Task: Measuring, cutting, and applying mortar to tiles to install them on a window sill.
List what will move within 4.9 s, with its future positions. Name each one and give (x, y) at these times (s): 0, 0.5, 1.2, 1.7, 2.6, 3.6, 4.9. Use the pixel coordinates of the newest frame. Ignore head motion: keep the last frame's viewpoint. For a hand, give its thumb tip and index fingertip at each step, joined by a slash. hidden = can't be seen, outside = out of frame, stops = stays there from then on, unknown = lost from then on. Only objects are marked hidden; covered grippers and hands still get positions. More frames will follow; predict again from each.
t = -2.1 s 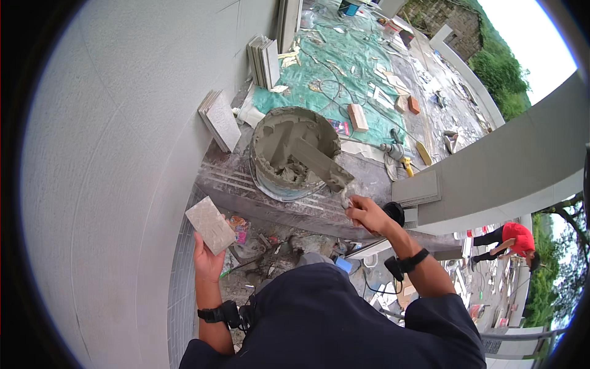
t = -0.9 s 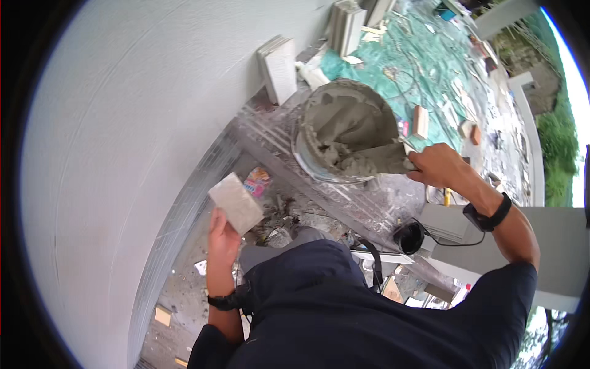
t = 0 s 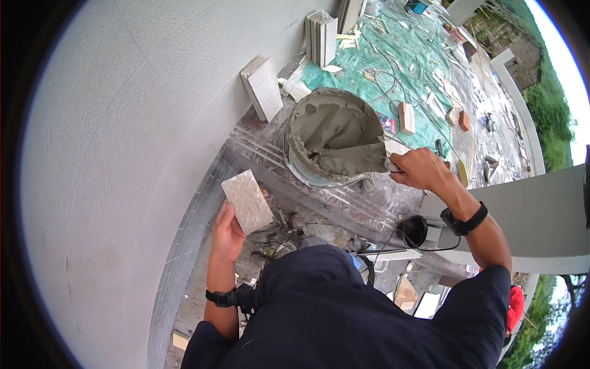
small rectangular tile: (247, 201) (249, 196) (262, 187) (240, 180) (257, 218) (264, 203) (230, 167)
mortar trowel: (358, 160) (351, 158) (296, 167) (345, 170) (312, 170) (305, 184) (292, 216)
left hand: (231, 203)/(242, 190) (230, 196)/(240, 183) (231, 177)/(249, 163) (212, 181)/(230, 166) (227, 207)/(270, 194) (241, 194)/(272, 187) (221, 180)/(229, 156)
right hand: (396, 176)/(403, 166) (393, 189)/(398, 190) (331, 212)/(332, 197) (379, 211)/(381, 199) (379, 177)/(383, 164) (365, 183)/(372, 183) (349, 231)/(354, 238)

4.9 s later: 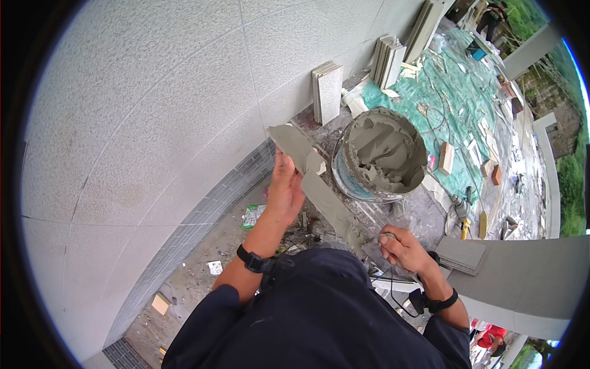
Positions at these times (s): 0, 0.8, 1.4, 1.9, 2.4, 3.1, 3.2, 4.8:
small rectangular tile: (295, 148) (301, 172) (307, 202) (307, 205) (305, 196) (303, 175) (302, 174) (225, 225)
mortar trowel: (334, 210) (368, 185) (376, 177) (376, 187) (375, 178) (349, 197) (350, 198) hidden
left hand: (285, 155)/(295, 138) (279, 172)/(303, 158) (288, 192)/(317, 185) (287, 198)/(316, 200) (284, 187)/(314, 188) (277, 173)/(301, 168) (276, 172)/(299, 167) (206, 235)/(226, 212)
right hand: (383, 238)/(383, 247) (417, 228)/(427, 217) (431, 201)/(439, 196) (425, 208)/(427, 203) (418, 210)/(418, 208) (390, 226)/(393, 222) (392, 227)/(395, 223) (412, 200)/(406, 187)

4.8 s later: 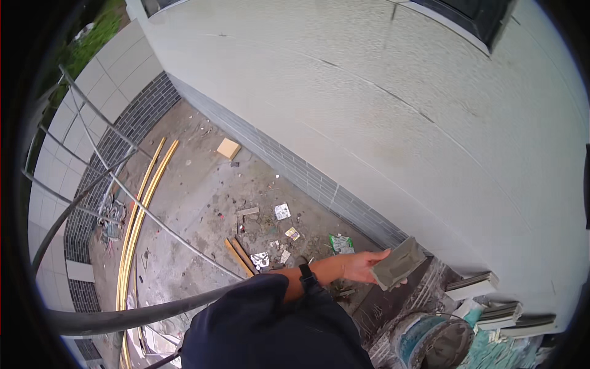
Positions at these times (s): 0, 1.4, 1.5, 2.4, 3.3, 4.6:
small rectangular tile: (398, 263) (174, 129) (171, 127) (118, 38) (151, 14) (152, 17)
left hand: (386, 247)/(406, 260) (164, 136)/(177, 127) (161, 133)/(174, 125) (117, 42)/(118, 40) (150, 15)/(151, 13) (153, 17)/(157, 14)
right hand: outside (295, 164)/(293, 159) (290, 161)/(289, 156) (193, 115)/(196, 115) (171, 102)/(176, 102) (172, 102)/(178, 102)

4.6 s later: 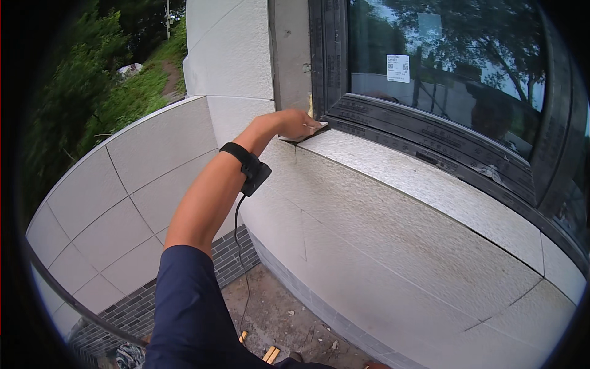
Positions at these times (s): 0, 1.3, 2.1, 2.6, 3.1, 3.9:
left hand: (308, 130)/(319, 126) (309, 136)/(321, 133) (310, 137)/(322, 134) (282, 145)/(291, 130) (303, 175)/(298, 146) (302, 174)/(300, 149)
right hand: outside/(365, 366) outside/(358, 362) (355, 368)/(357, 361) (364, 322)/(366, 298) (314, 134)/(319, 123) (310, 143)/(320, 132)

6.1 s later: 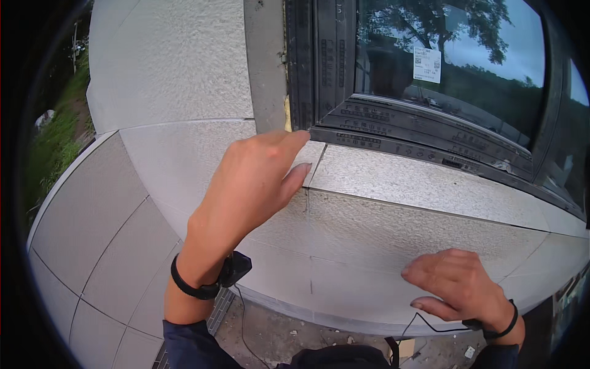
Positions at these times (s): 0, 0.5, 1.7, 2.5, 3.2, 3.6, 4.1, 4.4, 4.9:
small rectangular tile: (309, 157) (293, 163) (281, 160) (277, 162) (298, 118) (291, 65) (346, 334) (408, 348) (507, 348)
left hand: (301, 172)/(301, 141) (306, 159)/(291, 129) (314, 146)/(283, 134) (308, 147)/(278, 120) (305, 88)/(261, 62) (297, 17)/(229, 11) (297, 332)/(313, 296) (383, 334)/(407, 314) (506, 327)/(511, 325)
right hand: (415, 300)/(412, 275) (398, 329)/(392, 319) (401, 340)/(393, 332) (401, 339)/(393, 330) (402, 342)/(397, 339) (401, 348)/(394, 341) (399, 360)/(389, 349) outside/(429, 364) (509, 367)/(505, 366)

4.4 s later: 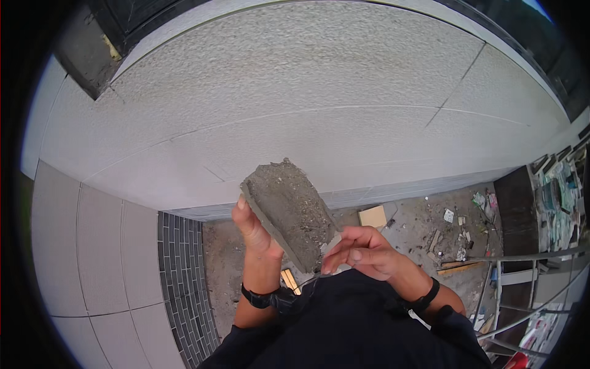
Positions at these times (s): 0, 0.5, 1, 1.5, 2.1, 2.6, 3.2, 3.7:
small rectangular tile: (289, 215) (475, 211) (532, 217) (546, 205) (546, 181) (554, 175) (557, 178) (559, 181)
left hand: (234, 201)/(272, 170) (461, 180)/(470, 179) (531, 201)/(529, 208) (546, 193)/(544, 206) (545, 173)/(546, 177) (553, 168)/(554, 172) (557, 171)/(557, 175) (560, 175)/(559, 179)
right hand: (356, 252)/(334, 236) (487, 239)/(480, 237) (532, 240)/(530, 235) (547, 218)/(544, 216) (558, 206)/(559, 207) (560, 212)/(559, 213) (554, 222)/(555, 221) (561, 218)/(563, 218)

